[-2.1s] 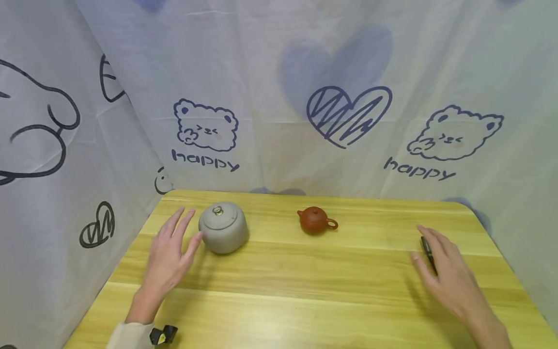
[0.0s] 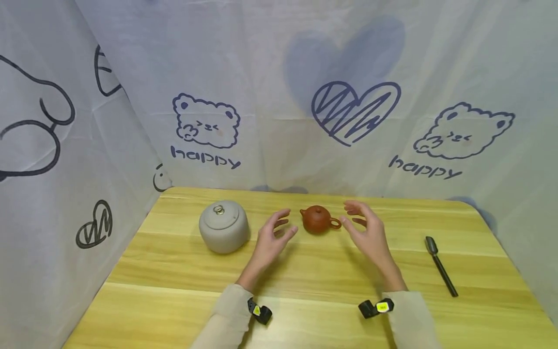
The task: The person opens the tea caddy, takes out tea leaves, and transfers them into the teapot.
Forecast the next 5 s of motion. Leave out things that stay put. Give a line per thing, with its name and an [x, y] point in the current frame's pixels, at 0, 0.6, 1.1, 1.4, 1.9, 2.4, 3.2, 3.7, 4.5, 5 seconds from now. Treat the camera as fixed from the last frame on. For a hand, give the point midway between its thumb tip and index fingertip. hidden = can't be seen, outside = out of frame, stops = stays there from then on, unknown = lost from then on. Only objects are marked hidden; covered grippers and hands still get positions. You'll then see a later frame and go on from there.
red clay teapot lid: [317, 212] [317, 212] [317, 212] [317, 212] [314, 220] [312, 228] [312, 234] [313, 233] [315, 232] [321, 230]
left hand: [291, 216] [295, 214] [299, 212] [301, 213] [299, 219] [297, 225] [297, 229] stops
right hand: [338, 208] [326, 207] [318, 208] [315, 209] [312, 215] [311, 221] [311, 226] [312, 224] [313, 223] [319, 222]

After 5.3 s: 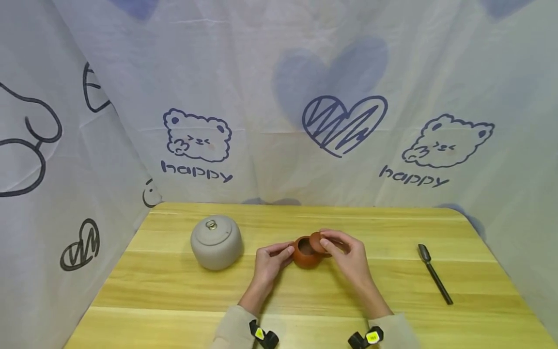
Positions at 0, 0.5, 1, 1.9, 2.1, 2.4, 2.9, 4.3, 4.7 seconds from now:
red clay teapot lid: [319, 242] [326, 250] [331, 259] [328, 275] stops
left hand: [290, 242] [290, 242] [291, 242] [291, 242] [291, 242] [291, 242] [290, 242] [279, 232] [266, 229]
right hand: [317, 234] [323, 242] [329, 252] [324, 267] [323, 267] [323, 268] [322, 267] [317, 245] [306, 238]

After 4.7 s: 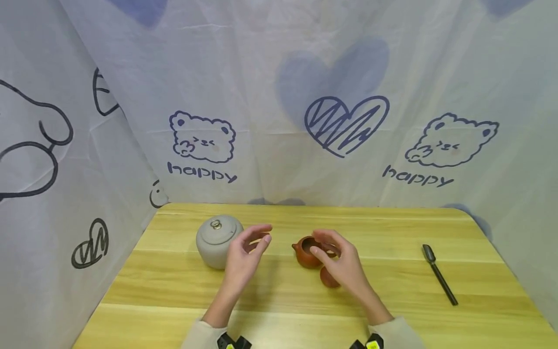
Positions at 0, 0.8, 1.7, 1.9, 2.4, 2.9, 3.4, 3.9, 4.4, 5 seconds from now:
left hand: [270, 228] [230, 218] [217, 218] [217, 217] [217, 218] [218, 219] [218, 219] [217, 219] [216, 217] [208, 214]
right hand: [309, 237] [284, 233] [253, 233] [247, 233] [241, 233] [236, 234] stops

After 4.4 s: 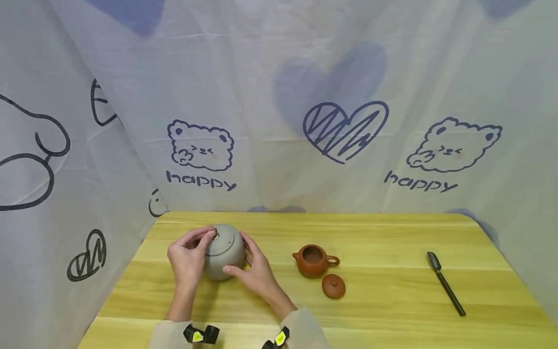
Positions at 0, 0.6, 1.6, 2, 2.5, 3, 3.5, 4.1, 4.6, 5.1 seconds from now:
gray tea caddy lid with ring: [218, 239] [210, 239] [181, 244] [180, 248] [176, 255] [180, 263] stops
left hand: [214, 225] [206, 223] [176, 229] [174, 234] [173, 241] [177, 248] [178, 251] [175, 252] [178, 246] [185, 237]

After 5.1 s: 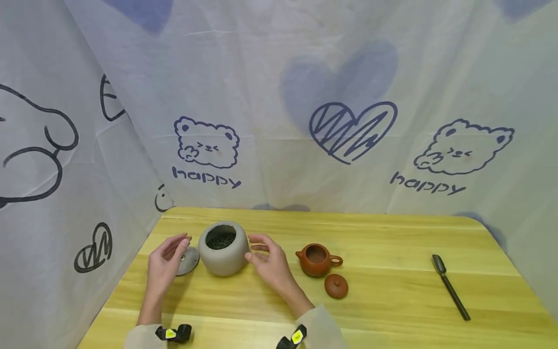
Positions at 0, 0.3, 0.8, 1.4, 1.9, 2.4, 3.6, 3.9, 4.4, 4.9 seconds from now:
left hand: [190, 233] [196, 232] [208, 237] [214, 239] stops
right hand: [247, 240] [253, 240] [266, 245] [296, 254] [329, 260] [369, 263] [442, 275] [446, 278] [446, 287] [446, 292]

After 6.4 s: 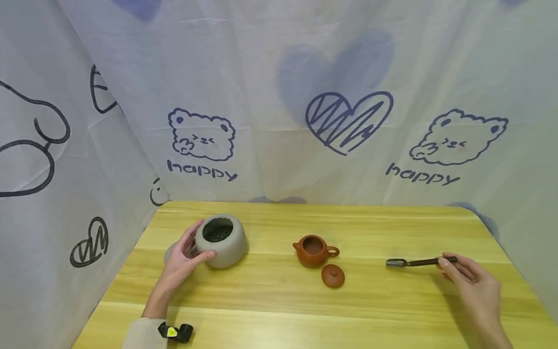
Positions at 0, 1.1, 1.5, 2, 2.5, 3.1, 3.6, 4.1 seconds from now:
dark long-handled tea scoop: [422, 262] [394, 242] [384, 238] [367, 232] [352, 226] [319, 219] [295, 217] [275, 213]
right hand: [430, 250] [409, 232] [399, 229] [384, 224] [367, 218] [335, 209] [311, 208] [291, 203]

